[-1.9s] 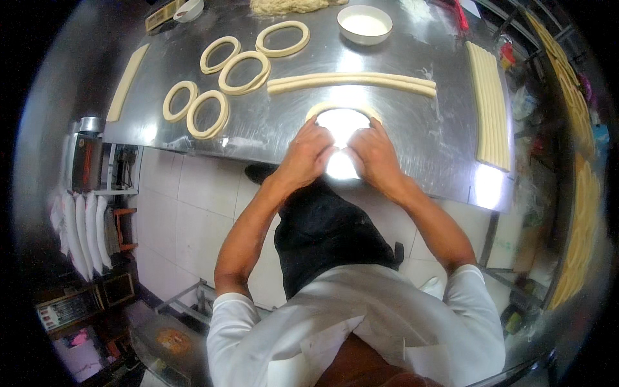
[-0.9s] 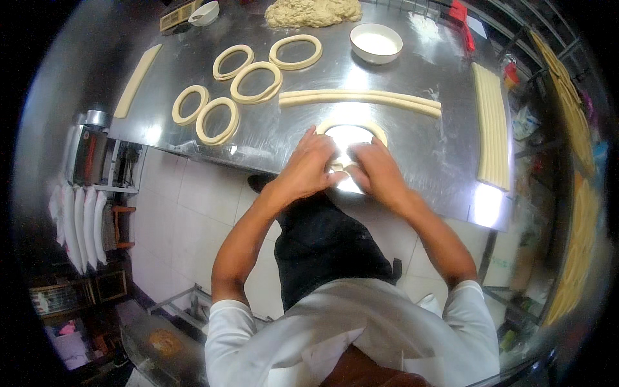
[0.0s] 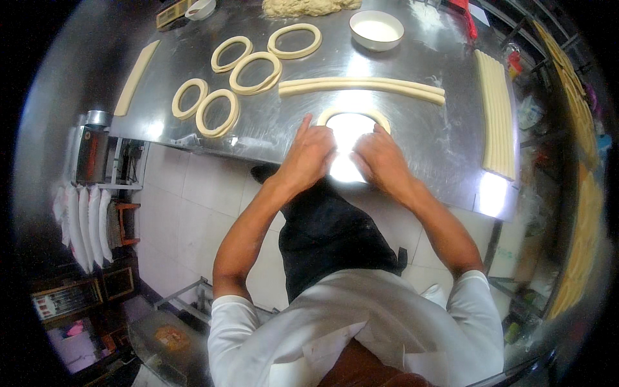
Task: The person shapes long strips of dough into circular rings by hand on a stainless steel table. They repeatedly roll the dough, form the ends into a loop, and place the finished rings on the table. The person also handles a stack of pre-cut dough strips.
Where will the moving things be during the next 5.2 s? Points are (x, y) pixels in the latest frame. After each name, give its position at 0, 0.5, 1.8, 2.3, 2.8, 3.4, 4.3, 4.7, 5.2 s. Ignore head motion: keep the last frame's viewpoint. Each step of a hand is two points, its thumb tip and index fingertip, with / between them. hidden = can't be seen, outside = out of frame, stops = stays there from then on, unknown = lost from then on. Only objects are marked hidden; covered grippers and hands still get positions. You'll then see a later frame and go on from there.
dough ring: (353, 132) (353, 131) (362, 131) (366, 122) (313, 121) (192, 59) (201, 57) stops
left hand: (334, 154)/(335, 145) (332, 156)/(334, 145) (357, 160)/(362, 151) (344, 116)/(326, 108) (279, 107)/(285, 111) (188, 95)/(181, 88) (213, 68)/(206, 64) (219, 54)/(217, 52) (212, 57)/(212, 58)
right hand: (351, 160)/(355, 152) (345, 160)/(353, 152) (375, 127)/(384, 112) (382, 109)/(384, 102) (310, 89)/(307, 84) (319, 61)/(318, 49) (421, 117)/(420, 94) stops

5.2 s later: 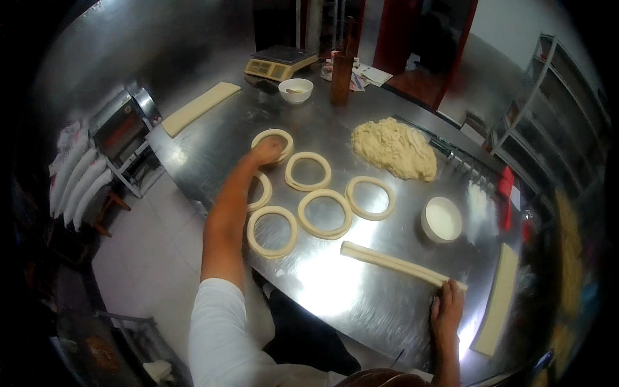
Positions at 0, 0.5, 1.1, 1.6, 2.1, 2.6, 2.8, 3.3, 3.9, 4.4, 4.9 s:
long dough strip / ring: (402, 267) (401, 266) (407, 283) (399, 279) (403, 282) (399, 282) (401, 285) (398, 289) (401, 293) stops
left hand: (279, 150)/(277, 150) (344, 262)/(350, 236) (351, 264)/(352, 254) (329, 257)/(324, 254) (327, 261)/(327, 253) (326, 261)/(324, 255) (358, 274)/(361, 264) (368, 280)/(373, 271) (428, 315)/(430, 307) (446, 324)/(443, 320) (387, 288)/(385, 284)
right hand: (439, 300)/(447, 282) (437, 299)/(446, 286) (438, 320)/(445, 313) (371, 278)/(379, 271) (339, 264)/(344, 259) (372, 274)/(378, 272) (380, 282)/(386, 279) (429, 305)/(433, 304) (446, 326)/(451, 321) (449, 331)/(455, 325) (452, 332)/(457, 325)

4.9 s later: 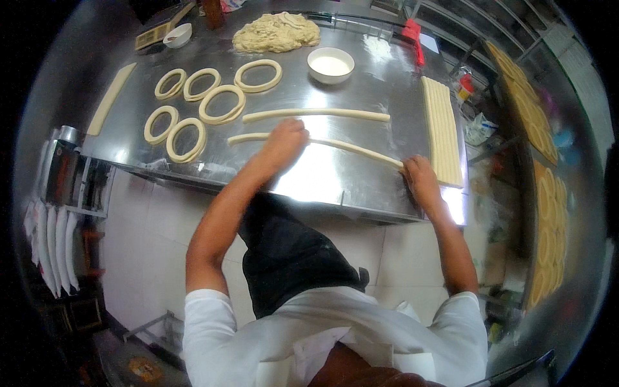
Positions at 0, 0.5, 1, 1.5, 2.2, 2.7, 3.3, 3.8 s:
long dough strip / ring: (322, 141) (322, 123) (310, 125) (312, 126) (318, 127) stops
left hand: (307, 143)/(304, 140) (245, 129)/(242, 125) (256, 150)/(255, 137) (292, 182)/(295, 166) (297, 180)/(302, 168) (300, 174)/(303, 164) (305, 177)/(305, 170) (307, 179)/(310, 173)
right hand: (401, 170)/(404, 162) (402, 145)/(404, 139) (347, 182)/(348, 171) (328, 179)/(325, 169) (325, 179)/(325, 167) (315, 183)/(316, 173) (324, 179)/(325, 172) (318, 181)/(319, 173)

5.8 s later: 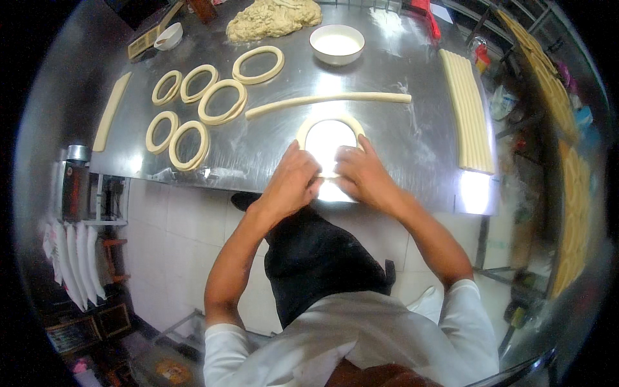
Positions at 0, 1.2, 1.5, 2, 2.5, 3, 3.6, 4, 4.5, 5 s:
long dough strip / ring: (330, 116) (332, 124) (323, 136) (314, 141) stops
left hand: (318, 178)/(321, 171) (349, 173)/(345, 167) (315, 173)/(309, 170) (303, 171)/(302, 160) (302, 167)/(301, 160) (299, 169)/(300, 159) (300, 177)/(299, 155) (306, 173)/(301, 158) (305, 170)/(304, 161) (295, 171)/(297, 161)
right hand: (336, 184)/(334, 169) (354, 113)/(364, 109) (314, 102)/(318, 91) (322, 172)/(321, 162) (313, 170)/(316, 163) (311, 172)/(313, 166) (310, 170)/(306, 156) (310, 171)/(314, 163) (316, 173)/(320, 165) (304, 173)/(308, 165)

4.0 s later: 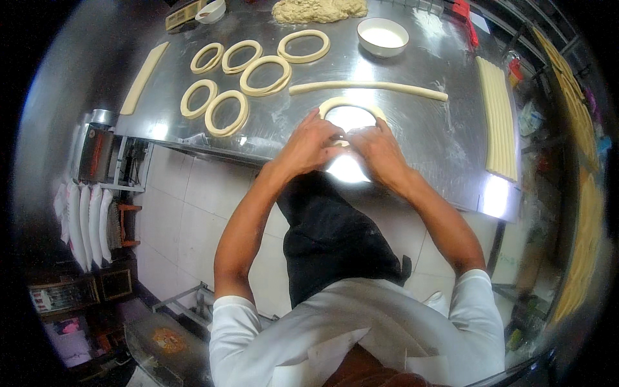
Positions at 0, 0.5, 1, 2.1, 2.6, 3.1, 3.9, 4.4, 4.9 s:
long dough strip / ring: (351, 122) (350, 123) (350, 121) (348, 123) (350, 123) (350, 126) (283, 110) (166, 102) (162, 103)
left hand: (342, 153)/(339, 137) (342, 150)/(341, 141) (332, 149)/(335, 140) (327, 151)/(332, 140) (333, 154)/(338, 142) (349, 146)/(333, 124) (245, 107)/(256, 105) (157, 120)/(148, 119) (183, 108)/(170, 109)
right hand: (347, 151)/(351, 144) (352, 154)/(356, 148) (341, 152)/(345, 145) (341, 154)/(343, 147) (353, 154)/(355, 147) (374, 125)/(383, 114) (289, 83)/(286, 70) (228, 64)/(231, 50) (416, 113)/(416, 101)

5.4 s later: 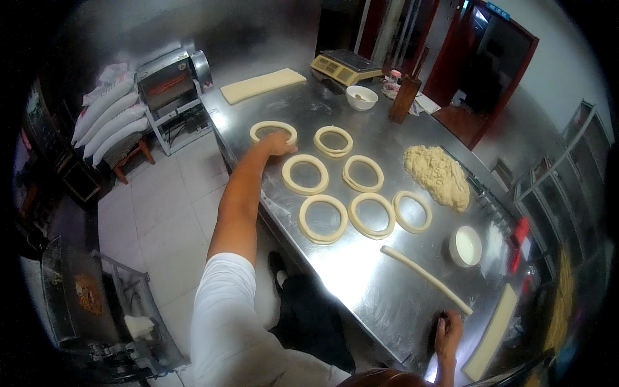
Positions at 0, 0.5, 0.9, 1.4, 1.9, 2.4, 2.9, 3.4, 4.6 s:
long dough strip: (429, 276) (429, 276) (429, 276) (429, 276) (426, 273) (427, 276) (425, 270) (426, 282) (407, 281)
left hand: (294, 149)/(285, 139) (277, 149)/(275, 146) (275, 148)/(272, 146) (272, 150)/(266, 149) (394, 265)/(397, 249) (380, 252)/(377, 248) (371, 247)/(371, 243) (360, 243)/(359, 239) (368, 259)/(362, 248)
right hand: (442, 322)/(446, 314) (442, 322)/(444, 314) (440, 322)/(443, 313) (439, 321)/(445, 310) (450, 300)/(455, 295) (443, 320)/(448, 319) (404, 263)/(406, 260) (449, 329)/(453, 329) (411, 333)/(421, 329)

